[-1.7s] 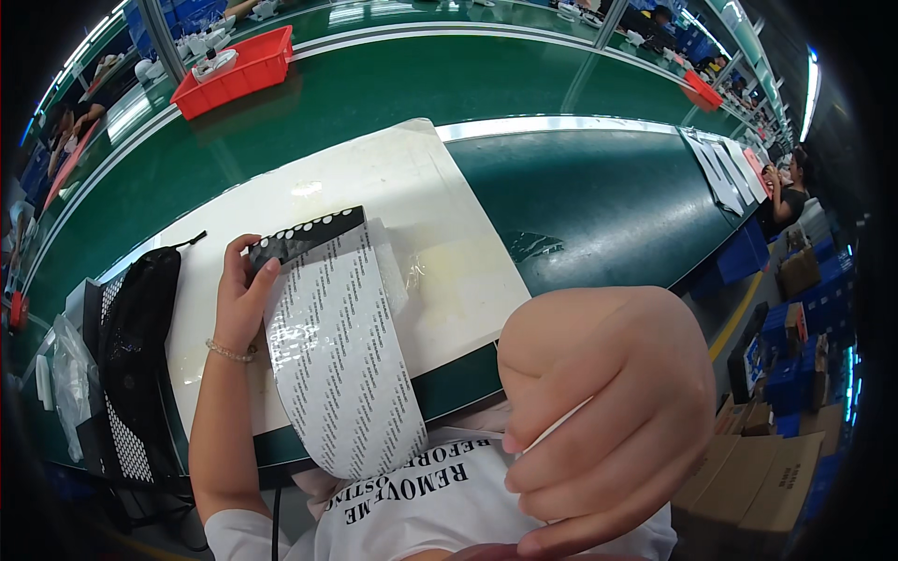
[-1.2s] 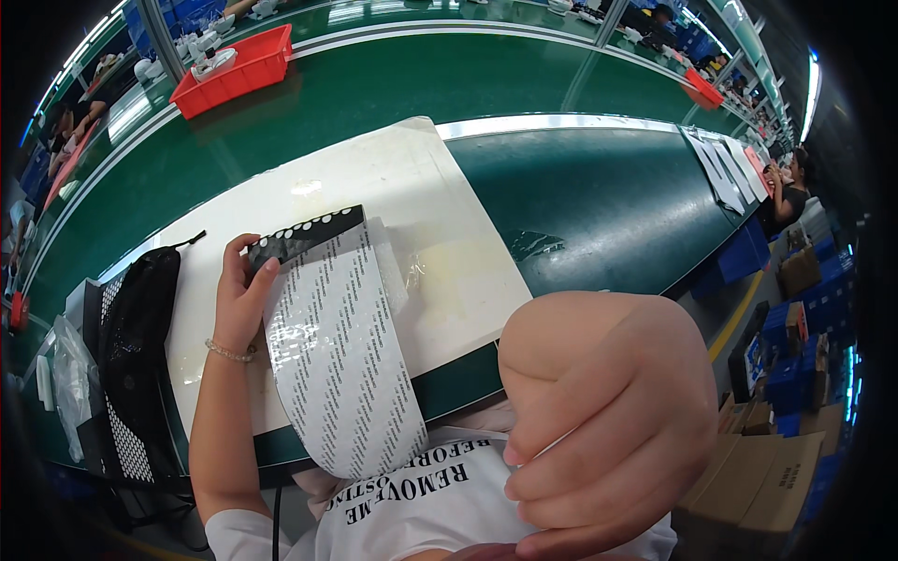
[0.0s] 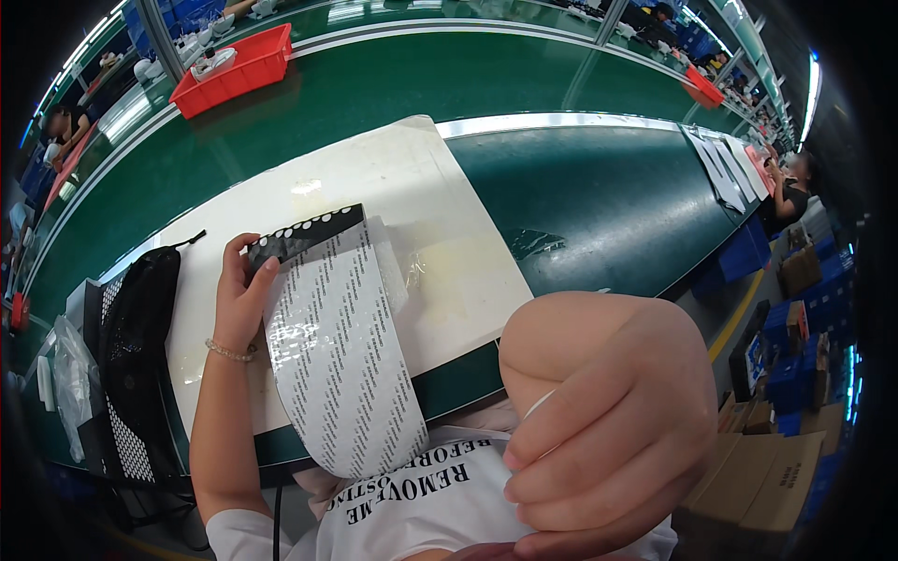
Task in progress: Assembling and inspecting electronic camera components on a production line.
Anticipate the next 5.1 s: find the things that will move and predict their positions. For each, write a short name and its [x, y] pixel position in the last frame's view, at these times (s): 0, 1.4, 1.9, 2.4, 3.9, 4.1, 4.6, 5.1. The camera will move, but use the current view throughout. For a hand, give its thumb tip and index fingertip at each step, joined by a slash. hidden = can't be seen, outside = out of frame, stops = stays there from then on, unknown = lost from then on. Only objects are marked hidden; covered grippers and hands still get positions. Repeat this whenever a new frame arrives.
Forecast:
right hand: [577, 528]/[592, 499] [564, 521]/[582, 490] [568, 523]/[573, 496] [567, 521]/[584, 490] [590, 553]/[581, 535] [583, 552]/[585, 525] [585, 547]/[590, 519] [587, 556]/[585, 527]

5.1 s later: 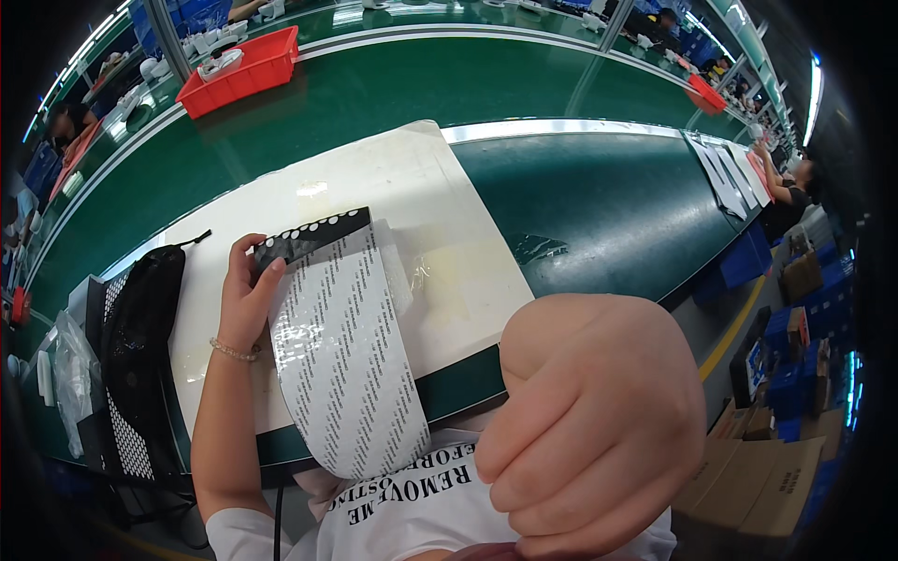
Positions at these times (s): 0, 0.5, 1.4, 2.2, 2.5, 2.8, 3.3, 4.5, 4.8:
right hand: [591, 553]/[589, 524] [594, 554]/[592, 525] [588, 556]/[589, 526] [589, 557]/[572, 533] [586, 555]/[573, 532] [582, 548]/[570, 527] [582, 547]/[567, 528] [555, 504]/[536, 506] [569, 532]/[543, 531]

